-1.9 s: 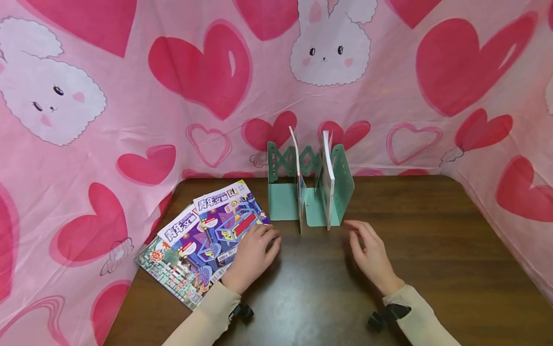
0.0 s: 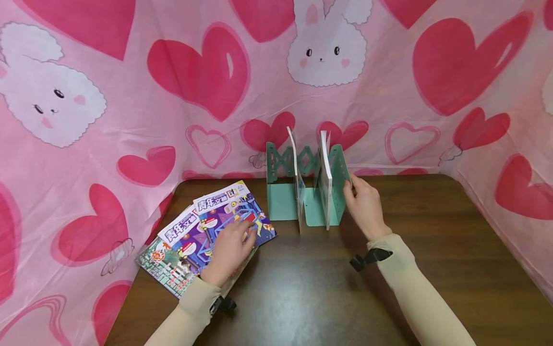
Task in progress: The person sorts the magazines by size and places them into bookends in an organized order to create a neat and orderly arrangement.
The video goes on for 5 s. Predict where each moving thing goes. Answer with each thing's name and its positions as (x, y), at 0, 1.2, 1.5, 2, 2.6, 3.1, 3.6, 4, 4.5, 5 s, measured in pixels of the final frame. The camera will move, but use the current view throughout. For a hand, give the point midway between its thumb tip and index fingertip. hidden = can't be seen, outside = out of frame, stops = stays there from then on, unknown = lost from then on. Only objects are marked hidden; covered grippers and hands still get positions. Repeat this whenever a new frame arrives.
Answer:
purple illustrated magazine: (234, 221) (234, 221) (234, 221) (234, 222) (234, 221) (233, 221) (231, 222) (229, 220) (226, 212) (226, 211)
left hand: (254, 230) (207, 218) (208, 217) (208, 215) (209, 220) (214, 216) (216, 216) (213, 211) stops

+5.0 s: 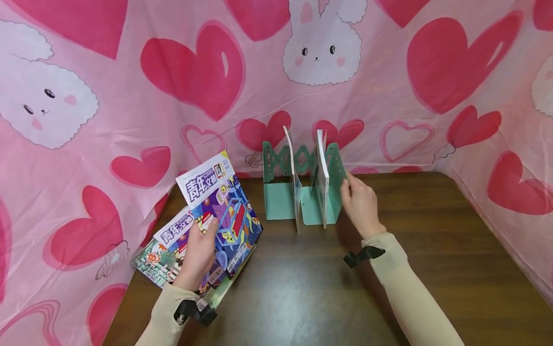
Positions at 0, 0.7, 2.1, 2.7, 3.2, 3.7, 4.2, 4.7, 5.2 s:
purple illustrated magazine: (223, 211) (239, 212) (295, 214) (304, 200) (311, 184) (312, 177) (310, 172) stops
left hand: (213, 209) (232, 222) (292, 238) (304, 223) (309, 209) (311, 194) (309, 185) stops

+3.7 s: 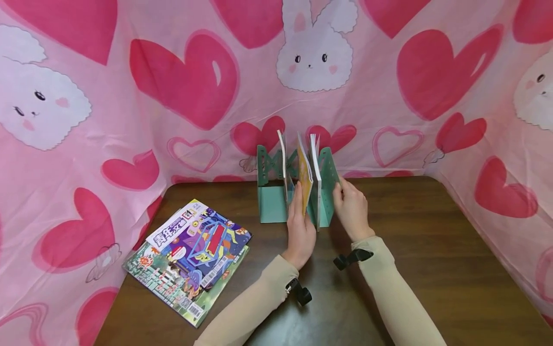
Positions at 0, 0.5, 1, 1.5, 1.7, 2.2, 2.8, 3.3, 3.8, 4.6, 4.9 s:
purple illustrated magazine: (305, 181) (304, 176) (302, 175) (301, 177) (302, 178) (303, 178) (301, 179) (310, 178) (302, 179) (289, 180) (287, 182)
left hand: (304, 198) (303, 189) (302, 189) (300, 188) (299, 189) (301, 188) (299, 192) (315, 207) (312, 208) (304, 216) (293, 219)

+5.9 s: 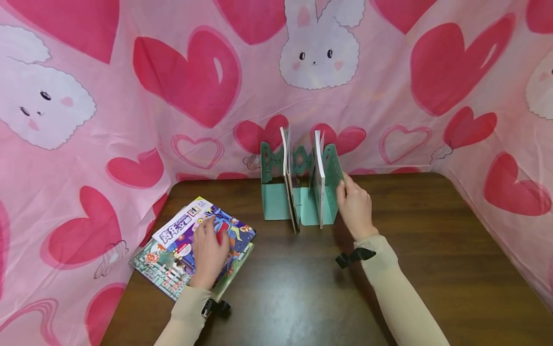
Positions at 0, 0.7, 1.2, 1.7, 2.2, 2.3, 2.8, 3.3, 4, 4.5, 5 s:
purple illustrated magazine: (206, 240) (206, 240) (206, 240) (207, 240) (207, 238) (207, 238) (207, 237) (210, 238) (211, 236) (211, 228) (211, 220)
left hand: (217, 225) (190, 245) (180, 246) (175, 247) (182, 245) (183, 245) (183, 240) (189, 234) (191, 229) (193, 223) (196, 217)

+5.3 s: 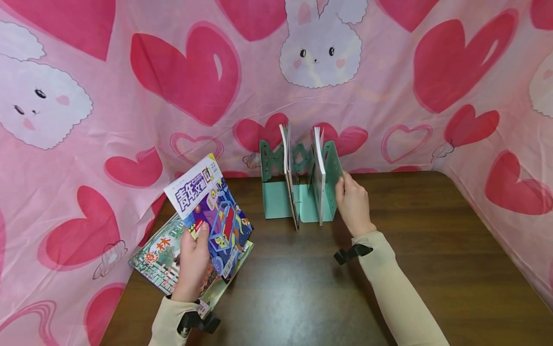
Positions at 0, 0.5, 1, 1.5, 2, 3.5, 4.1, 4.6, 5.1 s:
purple illustrated magazine: (213, 214) (222, 209) (236, 210) (251, 211) (269, 211) (303, 177) (302, 172) stops
left hand: (202, 214) (215, 214) (232, 219) (249, 228) (267, 235) (303, 192) (304, 181) stops

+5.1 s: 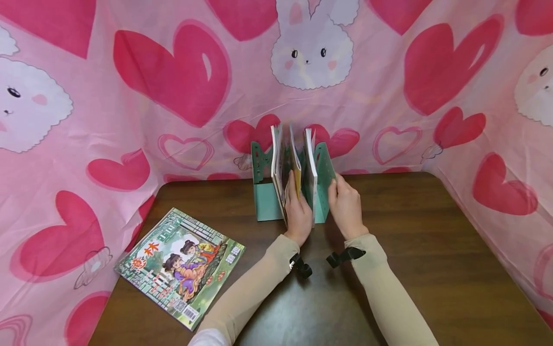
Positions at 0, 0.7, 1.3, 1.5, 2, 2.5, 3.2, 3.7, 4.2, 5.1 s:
purple illustrated magazine: (296, 173) (294, 172) (288, 175) (284, 177) stops
left hand: (297, 181) (300, 190) (300, 209) (296, 215) (275, 221) (257, 222) (204, 227) (170, 238) (143, 259) (139, 271)

